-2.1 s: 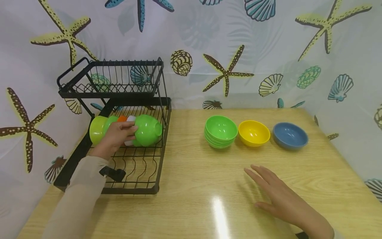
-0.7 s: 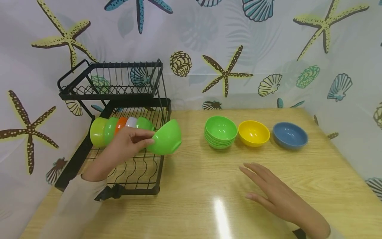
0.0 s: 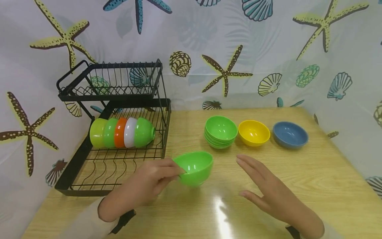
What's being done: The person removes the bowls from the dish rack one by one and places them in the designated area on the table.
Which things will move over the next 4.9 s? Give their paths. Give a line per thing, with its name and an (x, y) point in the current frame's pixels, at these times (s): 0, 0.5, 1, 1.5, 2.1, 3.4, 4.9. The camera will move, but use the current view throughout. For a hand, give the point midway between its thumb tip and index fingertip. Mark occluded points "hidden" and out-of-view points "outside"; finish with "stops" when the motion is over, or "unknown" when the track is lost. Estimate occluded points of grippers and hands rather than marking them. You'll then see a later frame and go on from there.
green plastic bowl: (193, 168) (210, 180) (213, 182) (211, 181) (230, 137) (222, 127) (221, 127)
left hand: (182, 173) (199, 188) (201, 192) (200, 188) (186, 172) (187, 173) (161, 125)
right hand: (239, 173) (228, 185) (229, 193) (228, 190) (241, 151) (229, 137) (232, 160)

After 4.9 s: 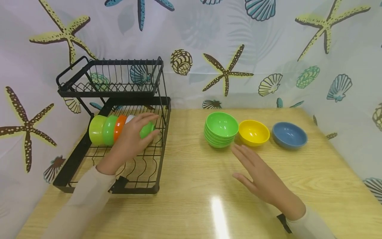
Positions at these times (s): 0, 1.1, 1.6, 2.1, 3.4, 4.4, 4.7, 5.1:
green plastic bowl: (146, 129) (145, 129) (145, 129) (147, 129) (153, 136) (189, 164) (197, 172) (204, 179)
left hand: (161, 124) (145, 123) (144, 124) (143, 125) (148, 133) (179, 168) (185, 178) (190, 185)
right hand: (232, 159) (237, 175) (235, 176) (236, 175) (235, 176) (229, 173) (227, 175) (222, 184)

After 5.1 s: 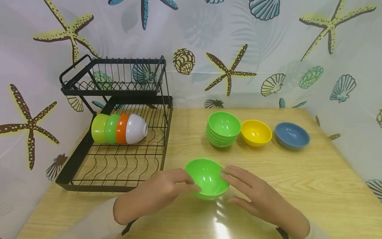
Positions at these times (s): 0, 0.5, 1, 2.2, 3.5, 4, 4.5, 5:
green plastic bowl: (207, 179) (211, 181) (212, 179) (233, 136) (225, 123) stops
left hand: (193, 184) (195, 187) (200, 187) (187, 170) (184, 175) (183, 172) (183, 167) (172, 142)
right hand: (225, 184) (226, 192) (227, 192) (242, 152) (231, 134) (228, 137) (228, 145) (232, 159)

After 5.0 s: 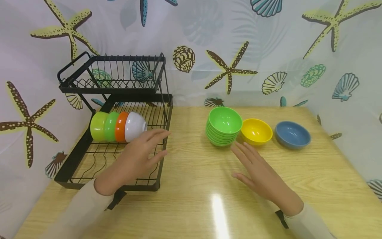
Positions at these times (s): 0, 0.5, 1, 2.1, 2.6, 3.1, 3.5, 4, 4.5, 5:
white plastic bowl: (135, 126) (135, 126) (137, 126) (140, 126) (141, 126) (145, 129) (152, 136) (167, 148) (187, 159) (202, 175)
left hand: (171, 141) (150, 123) (138, 118) (136, 120) (137, 121) (142, 126) (148, 133) (162, 148) (177, 166) (186, 181)
right hand: (231, 158) (240, 165) (240, 170) (242, 173) (241, 173) (240, 173) (238, 173) (235, 172) (230, 173) (225, 180)

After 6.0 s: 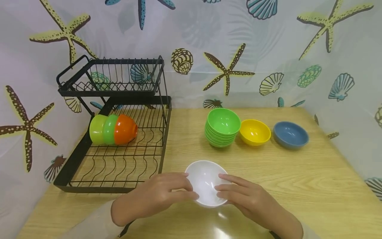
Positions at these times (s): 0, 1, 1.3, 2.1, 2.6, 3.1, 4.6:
white plastic bowl: (207, 183) (221, 166) (223, 166) stops
left hand: (193, 191) (184, 174) (178, 168) (177, 167) (173, 162) (157, 143) (126, 122)
right hand: (222, 195) (232, 179) (233, 177) (233, 176) (229, 176) (231, 180) (242, 184)

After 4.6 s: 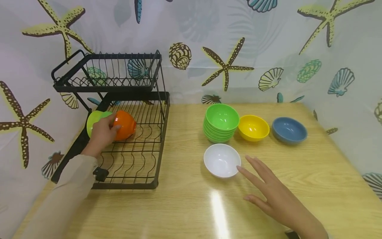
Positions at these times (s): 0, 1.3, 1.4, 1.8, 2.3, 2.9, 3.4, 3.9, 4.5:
orange plastic bowl: (124, 125) (127, 123) (127, 124) (137, 130) (161, 151) (190, 170) (204, 178) (206, 176) (219, 171)
left hand: (124, 118) (124, 118) (124, 120) (134, 129) (155, 153) (182, 178) (193, 188) (199, 190) (196, 177)
right hand: (240, 180) (241, 180) (241, 180) (242, 180) (238, 179) (225, 177) (217, 189) (222, 189) (234, 185)

